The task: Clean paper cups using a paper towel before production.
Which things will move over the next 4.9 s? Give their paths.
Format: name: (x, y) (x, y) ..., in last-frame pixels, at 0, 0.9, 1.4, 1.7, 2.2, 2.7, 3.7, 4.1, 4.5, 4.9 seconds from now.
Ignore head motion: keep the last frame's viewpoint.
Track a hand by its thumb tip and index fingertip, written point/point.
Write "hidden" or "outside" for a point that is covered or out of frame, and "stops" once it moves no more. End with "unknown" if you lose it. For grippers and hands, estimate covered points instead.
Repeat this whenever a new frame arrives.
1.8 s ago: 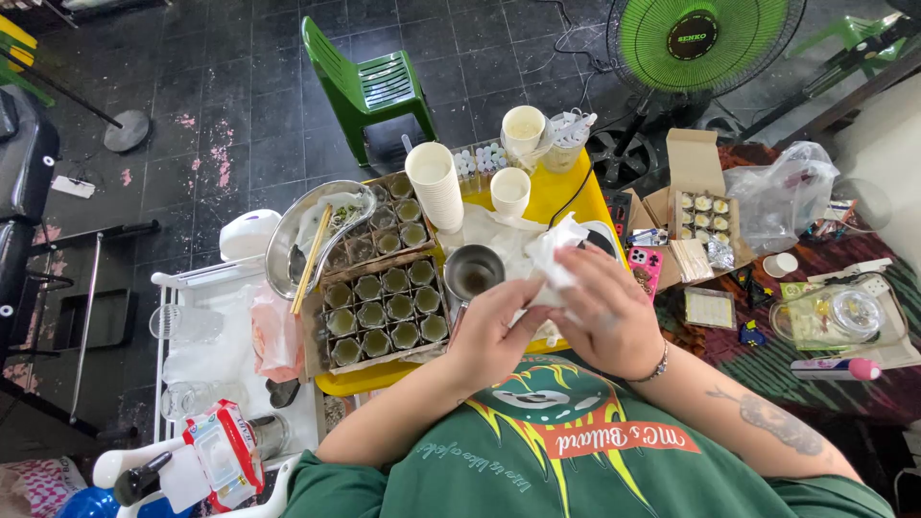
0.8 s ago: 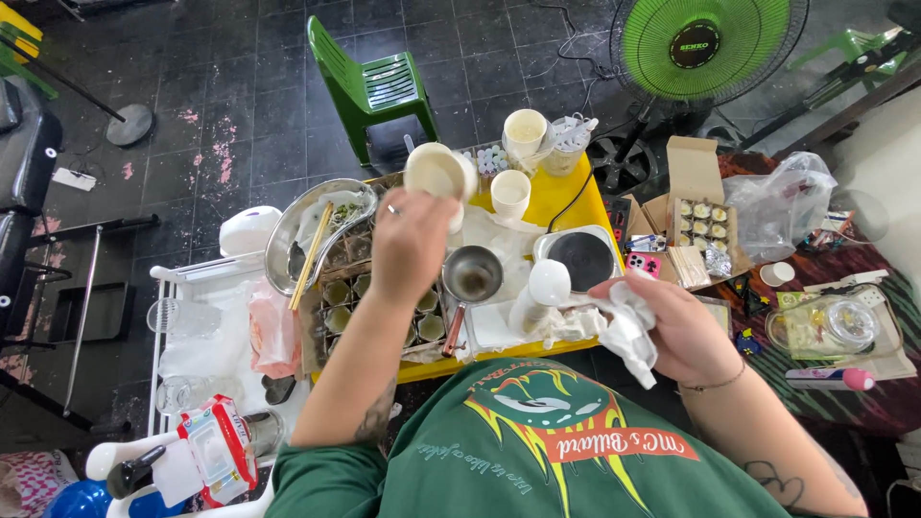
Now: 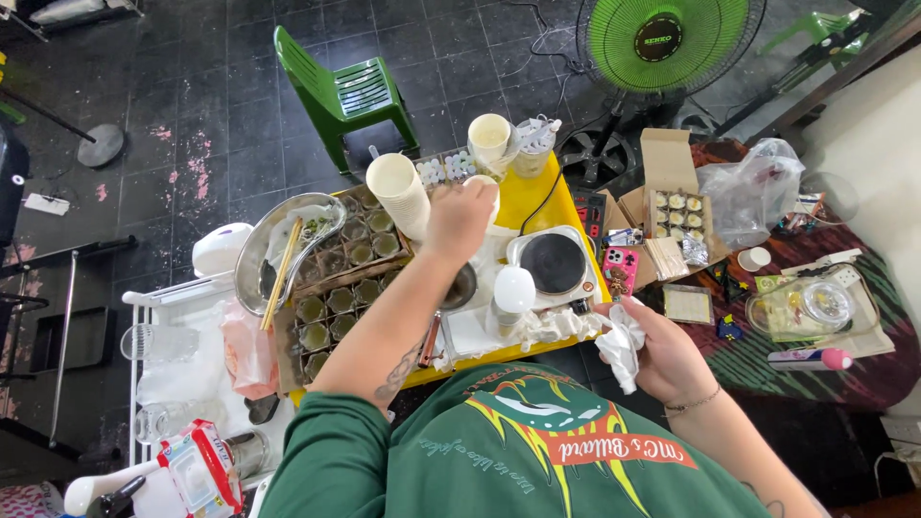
white paper cup: (484, 193) (485, 164) (491, 241) (500, 241) (509, 240) (508, 238) (448, 366) (385, 375) (370, 385) (332, 380)
crumpled white paper towel: (620, 345) (620, 336) hidden hidden hidden hidden hidden (454, 360) hidden hidden
left hand: (490, 209)/(492, 193) (498, 193)/(489, 190) (497, 261)/(493, 222) (511, 261)/(504, 212) (512, 255)/(505, 210) (511, 254)/(497, 211) (471, 390)/(481, 318) (446, 388)/(412, 373) (377, 334)/(413, 333) (382, 368)/(372, 324)
right hand: (631, 301)/(598, 308) (635, 301)/(606, 305) (517, 335)/(549, 255) (502, 322)/(514, 278) (505, 326)/(514, 266) (507, 331)/(510, 284) (507, 383)/(483, 372) (450, 387)/(418, 358) (415, 419)/(385, 400) (411, 387)/(393, 372)

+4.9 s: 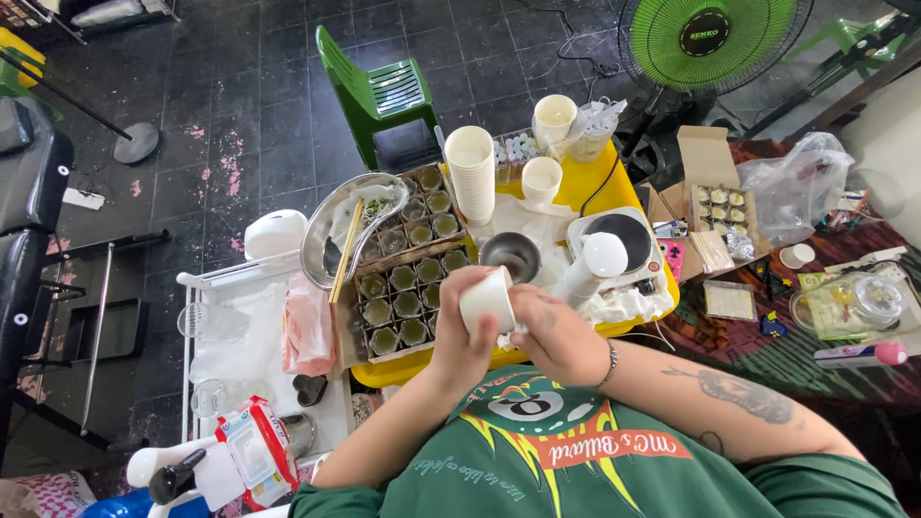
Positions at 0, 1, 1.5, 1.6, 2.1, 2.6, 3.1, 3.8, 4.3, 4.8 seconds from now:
white paper cup: (486, 301) (458, 284) (463, 287) (462, 291) (471, 300) (478, 307) (479, 295) (482, 289) (491, 323) (513, 309)
crumpled white paper towel: hidden hidden hidden hidden hidden hidden hidden (513, 305) (522, 279) (532, 253)
left hand: (494, 314)/(479, 274) (456, 296)/(451, 267) (471, 310)/(458, 277) (482, 313)/(445, 274) (447, 287)/(493, 305) (465, 279)/(500, 294) (504, 323)/(462, 273) (482, 311)/(467, 264) (475, 288)/(507, 294) (493, 316)/(497, 322)
right hand: (512, 339)/(498, 322) (471, 294)/(469, 276) (473, 313)/(470, 298) (475, 279)/(469, 285) (469, 335)/(476, 320) (476, 331)/(484, 316) (490, 294)/(486, 294) (488, 320)/(496, 299) (499, 356)/(507, 336) (550, 244)/(550, 246)

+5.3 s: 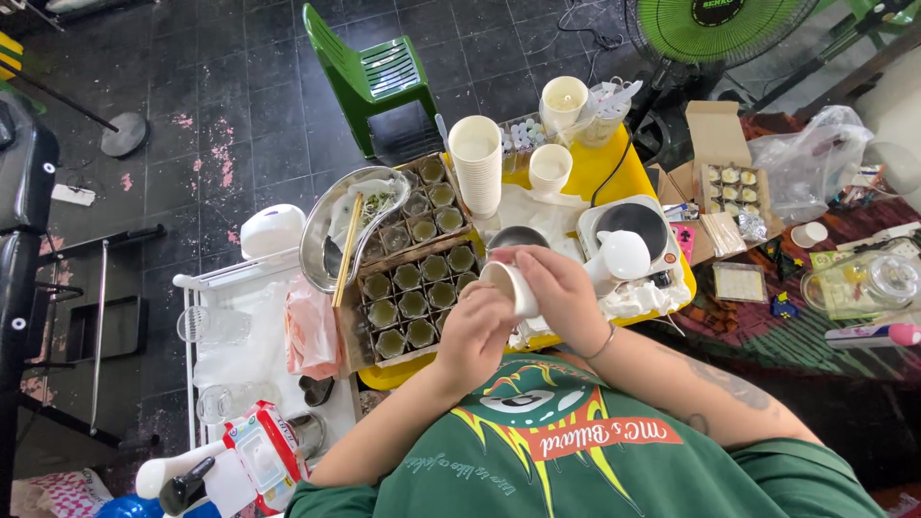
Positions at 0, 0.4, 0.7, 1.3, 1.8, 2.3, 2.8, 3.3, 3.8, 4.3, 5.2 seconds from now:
white paper cup: (511, 289) (501, 285) (501, 293) (495, 314) (527, 333) (495, 331) (511, 305) (482, 104) (503, 120) stops
white paper cup: (550, 165) (550, 165) (550, 165) (550, 165) (550, 165) (550, 165) (550, 165) (550, 165) (550, 165) (551, 166) (583, 182)
crumpled white paper towel: hidden hidden hidden hidden hidden (505, 285) (554, 314) (704, 267) (741, 254) (732, 262) hidden
left hand: (515, 320)/(509, 323) (509, 311)/(510, 307) (506, 315)/(510, 313) (517, 337)/(521, 322) (506, 363)/(519, 349) (523, 353)/(530, 333) (509, 339)/(527, 312) (496, 134)/(496, 126) (541, 153)/(525, 122) (556, 186)/(565, 177) (585, 204)/(585, 197)
right hand: (523, 261)/(500, 253) (516, 281)/(504, 254) (506, 294)/(489, 272) (505, 299)/(490, 279) (503, 295)/(481, 294) (506, 342)/(485, 313) (531, 281)/(510, 288) (713, 236)/(686, 243) (746, 219)/(723, 226) (729, 228)/(705, 236) (634, 280)/(631, 202)

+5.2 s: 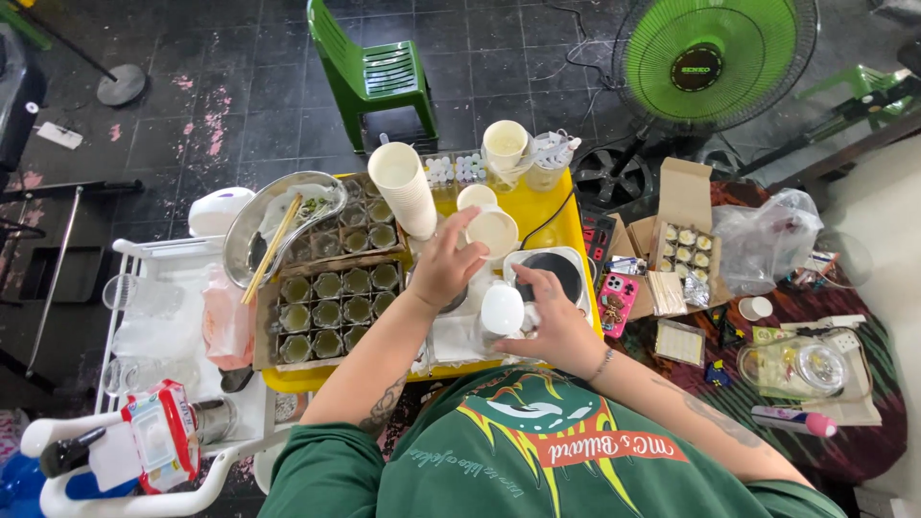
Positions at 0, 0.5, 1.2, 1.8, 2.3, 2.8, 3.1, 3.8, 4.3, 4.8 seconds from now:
white paper cup: (492, 233) (484, 245) (487, 243) (454, 275) (434, 322) (440, 304) (431, 305) (431, 315) (450, 305) (418, 357)
crumpled white paper towel: hidden hidden hidden (579, 271) (458, 334) (453, 343) (449, 348) (470, 337) (472, 330) (496, 296)
left hand: (483, 257)/(480, 251) (482, 259)/(469, 244) (483, 261)/(476, 249) (454, 300)/(427, 242) (429, 362)/(442, 290) (436, 340)/(430, 284) (435, 340)/(420, 281) (391, 298)/(438, 278) (415, 288)/(451, 277) (361, 317)/(438, 306)
right hand: (498, 346)/(514, 268) (481, 338)/(489, 290) (477, 339)/(485, 286) (557, 285)/(574, 251) (459, 339)/(442, 331) (446, 368)/(432, 313) (454, 367)/(441, 328) (476, 326)/(466, 302) (486, 305)/(475, 296) (511, 269)/(513, 274)

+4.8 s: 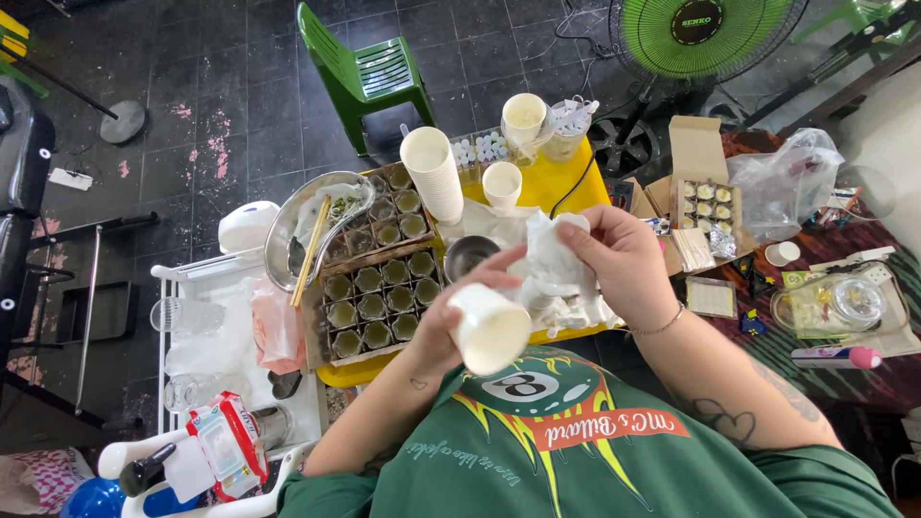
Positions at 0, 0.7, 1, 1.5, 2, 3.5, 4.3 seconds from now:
white paper cup: (489, 328) (477, 325) (478, 366) (485, 326) (493, 321) (495, 264) (496, 281)
crumpled white paper towel: (554, 259) (558, 287) (571, 297) (553, 293) (560, 282) hidden hidden
left hand: (439, 293)/(504, 275) (443, 300)/(516, 273) (456, 368)/(518, 339) (460, 310)/(522, 284) (463, 298)/(527, 276) (452, 260)/(491, 246) (482, 292)/(489, 257)
right hand: (565, 231)/(567, 236) (568, 272)/(536, 235) (574, 296)/(547, 279) (581, 308)/(537, 267) (552, 290)/(538, 257) (514, 304)/(502, 292) (516, 336)/(499, 311)

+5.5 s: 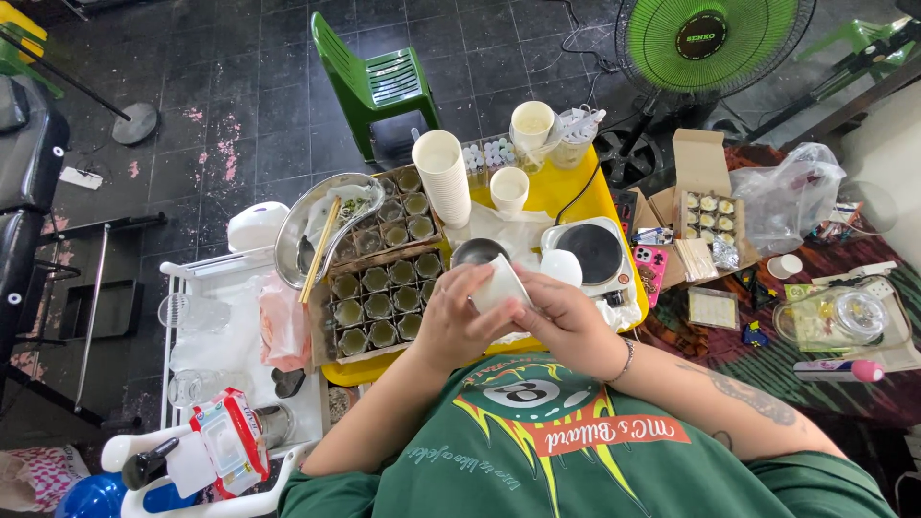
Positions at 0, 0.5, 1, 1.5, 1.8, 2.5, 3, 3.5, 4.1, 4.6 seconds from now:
white paper cup: (498, 288) (488, 300) (489, 285) (533, 345) (536, 309) (545, 300) (548, 311) (548, 304) (415, 144) (429, 152)
crumpled white paper towel: hidden hidden hidden (555, 315) (571, 270) hidden hidden hidden (602, 286) (631, 290)
left hand: (523, 337)/(514, 303) (462, 275)/(493, 277) (468, 291)/(478, 263) (518, 346)/(508, 328) (525, 316)/(518, 329) (529, 337)/(542, 329) (544, 353)/(547, 325) (523, 324)/(533, 322) (416, 180)/(429, 170) (503, 204)/(503, 187)
right hand: (514, 310)/(501, 299) (519, 330)/(494, 323) (512, 325)/(492, 311) (560, 366)/(553, 339) (555, 293)/(564, 269) (556, 308)/(527, 259) (547, 329)/(534, 272) (579, 302)/(534, 287) (618, 292)/(601, 271) (650, 290)/(636, 270)

